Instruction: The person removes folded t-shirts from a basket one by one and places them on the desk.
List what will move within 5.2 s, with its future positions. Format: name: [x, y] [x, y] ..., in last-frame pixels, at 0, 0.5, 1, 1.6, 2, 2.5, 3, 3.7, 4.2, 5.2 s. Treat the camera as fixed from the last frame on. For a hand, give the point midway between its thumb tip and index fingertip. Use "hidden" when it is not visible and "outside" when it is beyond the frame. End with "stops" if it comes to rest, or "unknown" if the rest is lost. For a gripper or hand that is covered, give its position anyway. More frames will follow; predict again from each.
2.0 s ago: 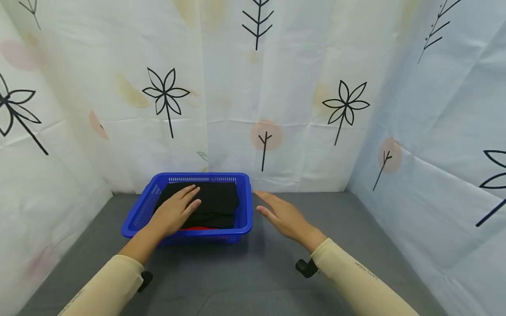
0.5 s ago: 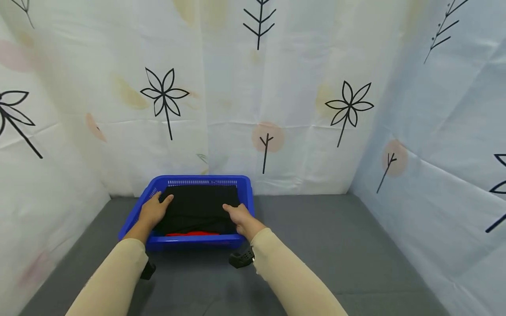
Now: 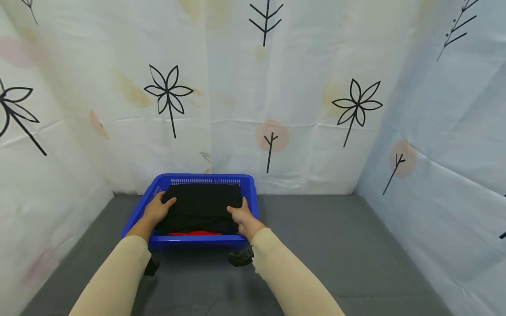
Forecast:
folded black t-shirt: [202, 207] [201, 207] [201, 207] [201, 207] [201, 207] [201, 207] [200, 205] [202, 201] [216, 198] [244, 201]
right hand: [235, 202] [234, 201] [228, 201] [223, 203] [222, 204] [223, 203] [223, 200] [227, 195] [242, 193] [270, 196]

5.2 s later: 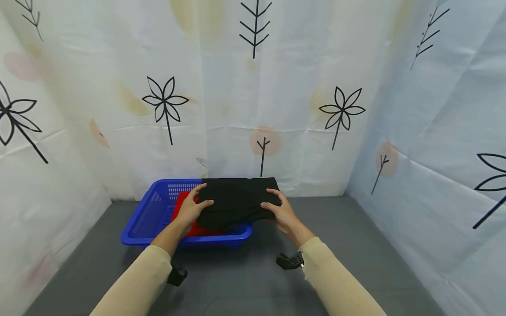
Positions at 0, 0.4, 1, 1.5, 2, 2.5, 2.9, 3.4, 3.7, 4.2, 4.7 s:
folded black t-shirt: [238, 202] [253, 202] [273, 200] [286, 200] [298, 202] [301, 214] [299, 218] stops
left hand: [207, 192] [221, 193] [242, 193] [255, 193] [269, 195] [271, 208] [271, 211] [271, 212] [271, 214] [273, 209] [274, 192]
right hand: [263, 197] [278, 197] [299, 196] [313, 198] [325, 201] [325, 212] [323, 217] [322, 219] [323, 220] [328, 215] [301, 196]

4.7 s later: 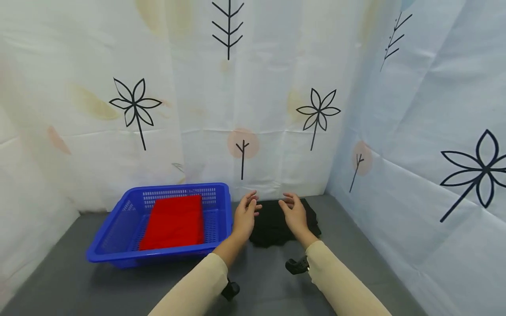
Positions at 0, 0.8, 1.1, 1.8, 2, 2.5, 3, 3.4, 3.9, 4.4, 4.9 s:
left hand: [253, 196] [196, 187] [175, 189] [156, 197] [158, 198] [154, 202] [156, 202] [157, 203] stops
right hand: [281, 198] [216, 204] [209, 207] [196, 211] [192, 214] [191, 219] [190, 222] stops

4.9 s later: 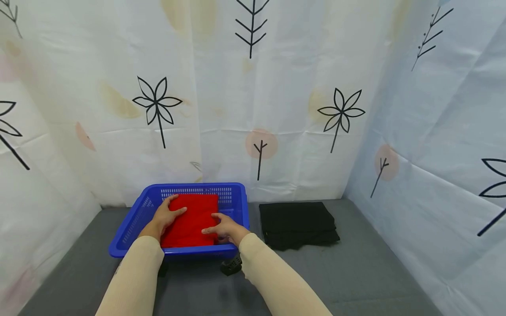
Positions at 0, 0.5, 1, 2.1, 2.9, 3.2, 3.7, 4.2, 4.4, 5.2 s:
left hand: [178, 203] [178, 204] [178, 205] [176, 202] [174, 195] [174, 192] [174, 191] [175, 188] [176, 189] [175, 192]
right hand: [205, 224] [203, 228] [201, 230] [201, 228] [201, 220] [201, 218] [202, 215] [205, 212] [206, 213] [207, 220]

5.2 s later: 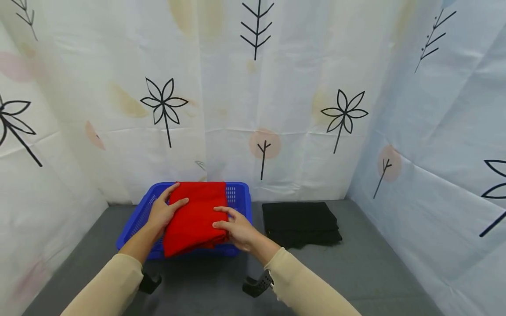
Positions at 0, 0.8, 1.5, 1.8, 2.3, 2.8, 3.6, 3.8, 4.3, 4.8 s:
folded red t-shirt: [198, 217] [204, 225] [207, 231] [210, 231] [221, 232] [226, 234] [235, 235] [238, 236] [246, 236] [253, 238]
left hand: [181, 190] [186, 197] [187, 201] [190, 202] [199, 203] [205, 205] [215, 206] [217, 206] [225, 207] [232, 208]
right hand: [211, 217] [220, 226] [225, 232] [227, 233] [238, 233] [244, 236] [254, 237] [257, 237] [265, 239] [272, 240]

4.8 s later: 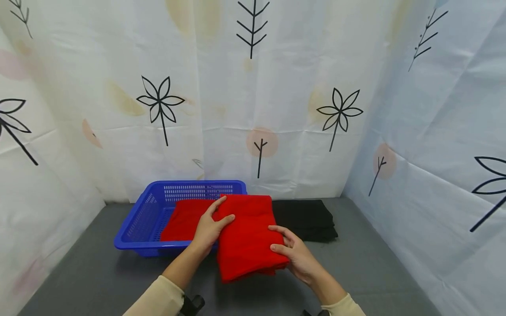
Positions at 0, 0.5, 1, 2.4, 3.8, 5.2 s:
folded red t-shirt: [249, 235] [258, 238] [266, 239] [291, 243] [317, 257] [330, 265]
left hand: [228, 206] [237, 208] [243, 209] [266, 215] [292, 233] [305, 245]
right hand: [268, 237] [279, 239] [285, 241] [311, 243] [339, 256] [355, 264]

